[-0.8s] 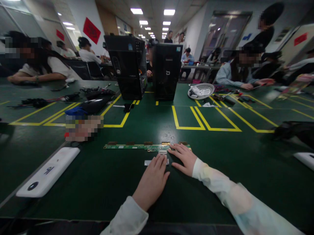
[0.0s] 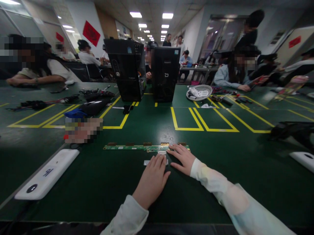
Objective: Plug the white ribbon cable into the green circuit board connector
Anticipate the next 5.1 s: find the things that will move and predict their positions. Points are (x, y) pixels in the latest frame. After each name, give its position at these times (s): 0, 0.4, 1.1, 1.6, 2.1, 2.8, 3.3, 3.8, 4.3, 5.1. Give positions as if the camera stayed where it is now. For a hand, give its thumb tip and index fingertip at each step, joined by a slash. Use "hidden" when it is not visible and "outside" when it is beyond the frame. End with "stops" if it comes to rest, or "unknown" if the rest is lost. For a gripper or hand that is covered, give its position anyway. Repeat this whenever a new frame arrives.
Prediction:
long green circuit board: (147, 148) (147, 147) (143, 148) (143, 149) (162, 153) (228, 159) (242, 144) (251, 139) (251, 142) (251, 144)
white ribbon cable: (147, 163) (150, 172) (150, 172) (150, 172) (169, 179) (229, 179) (231, 148) (235, 138) (236, 142) (237, 148)
left hand: (169, 172)/(167, 158) (135, 165)/(136, 154) (105, 167)/(103, 158) stops
right hand: (171, 164)/(167, 151) (171, 164)/(167, 151) (172, 162)/(167, 151) (165, 171)/(159, 158) (187, 178)/(178, 166) (252, 194)/(241, 178) (249, 161)/(245, 155) (249, 148)/(250, 146) (251, 152)/(252, 150) (250, 154)/(251, 153)

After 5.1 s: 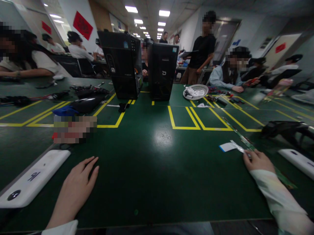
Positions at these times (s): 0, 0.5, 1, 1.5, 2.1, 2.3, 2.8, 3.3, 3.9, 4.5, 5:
long green circuit board: (246, 142) (249, 138) (249, 138) (249, 138) (249, 138) (249, 138) (249, 138) (249, 136) (246, 138) (228, 146) (210, 143)
white ribbon cable: (231, 146) (233, 138) (220, 134) (174, 142) (128, 183) stops
right hand: (244, 152)/(244, 151) (242, 144)/(245, 145) (229, 141)/(229, 139) (190, 145)/(185, 143) (148, 173)/(141, 170) (149, 172)/(142, 170) (170, 146)/(164, 143) (235, 135)/(243, 133) (234, 139)/(242, 137) (231, 158)/(228, 148) (212, 157)/(207, 146)

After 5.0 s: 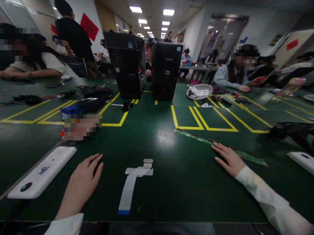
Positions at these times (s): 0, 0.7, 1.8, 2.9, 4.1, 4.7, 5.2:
long green circuit board: (214, 144) (163, 137) (152, 143) stops
white ribbon cable: (130, 181) (130, 181) (130, 181) (145, 194) (165, 152) (166, 151) (155, 167)
left hand: (103, 165)/(101, 155) (103, 165)/(101, 155) (103, 165)/(102, 156) (162, 174)/(167, 165) (167, 169)/(170, 157) (169, 167)/(170, 155) (153, 156)/(156, 146)
right hand: (216, 157)/(211, 147) (165, 151)/(163, 142) (173, 152)/(168, 144) (174, 155)/(170, 146) stops

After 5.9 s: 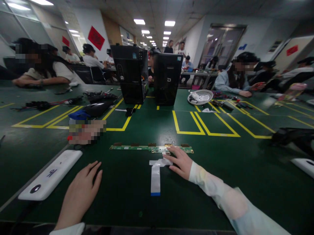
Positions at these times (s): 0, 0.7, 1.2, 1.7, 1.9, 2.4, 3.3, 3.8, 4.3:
long green circuit board: (152, 149) (182, 156) (245, 164) (251, 151) (254, 146) (252, 144) stops
white ribbon cable: (156, 172) (189, 181) (240, 178) (238, 155) (238, 146) (238, 144) (187, 141) (132, 175) (128, 183)
right hand: (169, 167)/(163, 155) (204, 183)/(195, 168) (260, 190)/(249, 177) unknown

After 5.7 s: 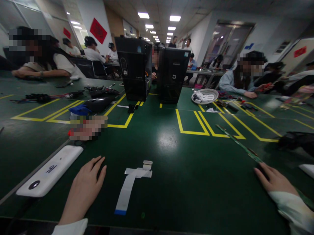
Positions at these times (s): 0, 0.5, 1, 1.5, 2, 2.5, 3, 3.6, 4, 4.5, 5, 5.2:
long green circuit board: hidden hidden (229, 156) (191, 150) (167, 148) (169, 148) (172, 149) stops
white ribbon cable: (130, 181) (130, 181) (130, 181) (130, 181) (130, 181) (130, 181) (130, 181) (154, 172) (168, 168) (168, 167) (182, 160) (182, 160)
left hand: (106, 168)/(104, 158) (106, 168)/(103, 158) (107, 167)/(104, 157) (106, 167)/(104, 157) (106, 167)/(104, 157) (106, 167)/(104, 158) (121, 176)/(127, 163) (175, 194)/(179, 175) (195, 187)/(189, 167) stops

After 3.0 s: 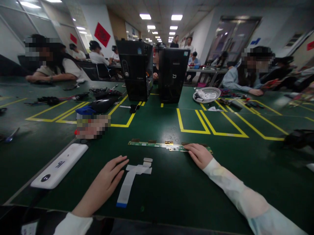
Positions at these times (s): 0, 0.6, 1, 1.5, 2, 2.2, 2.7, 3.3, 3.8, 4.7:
white ribbon cable: (130, 178) (155, 169) (168, 165) (168, 165) (182, 158) (182, 158) (183, 158) (186, 162) (175, 175) (174, 173)
left hand: (123, 172)/(128, 160) (173, 190)/(178, 172) (194, 184)/(188, 165) (193, 182)/(189, 163) (192, 181)/(190, 164) (193, 182)/(190, 163) (194, 180)/(190, 163) (193, 177)/(190, 161) (177, 168)/(177, 158) (124, 170)/(123, 159)
right hand: (190, 152)/(183, 149) (191, 160)/(185, 152) (191, 160)/(185, 152) (191, 161)/(185, 152) (192, 160)/(185, 152) (192, 160)/(184, 152) (192, 161)/(185, 152) (194, 160)/(186, 152) (188, 174)/(181, 161) (187, 171)/(181, 159)

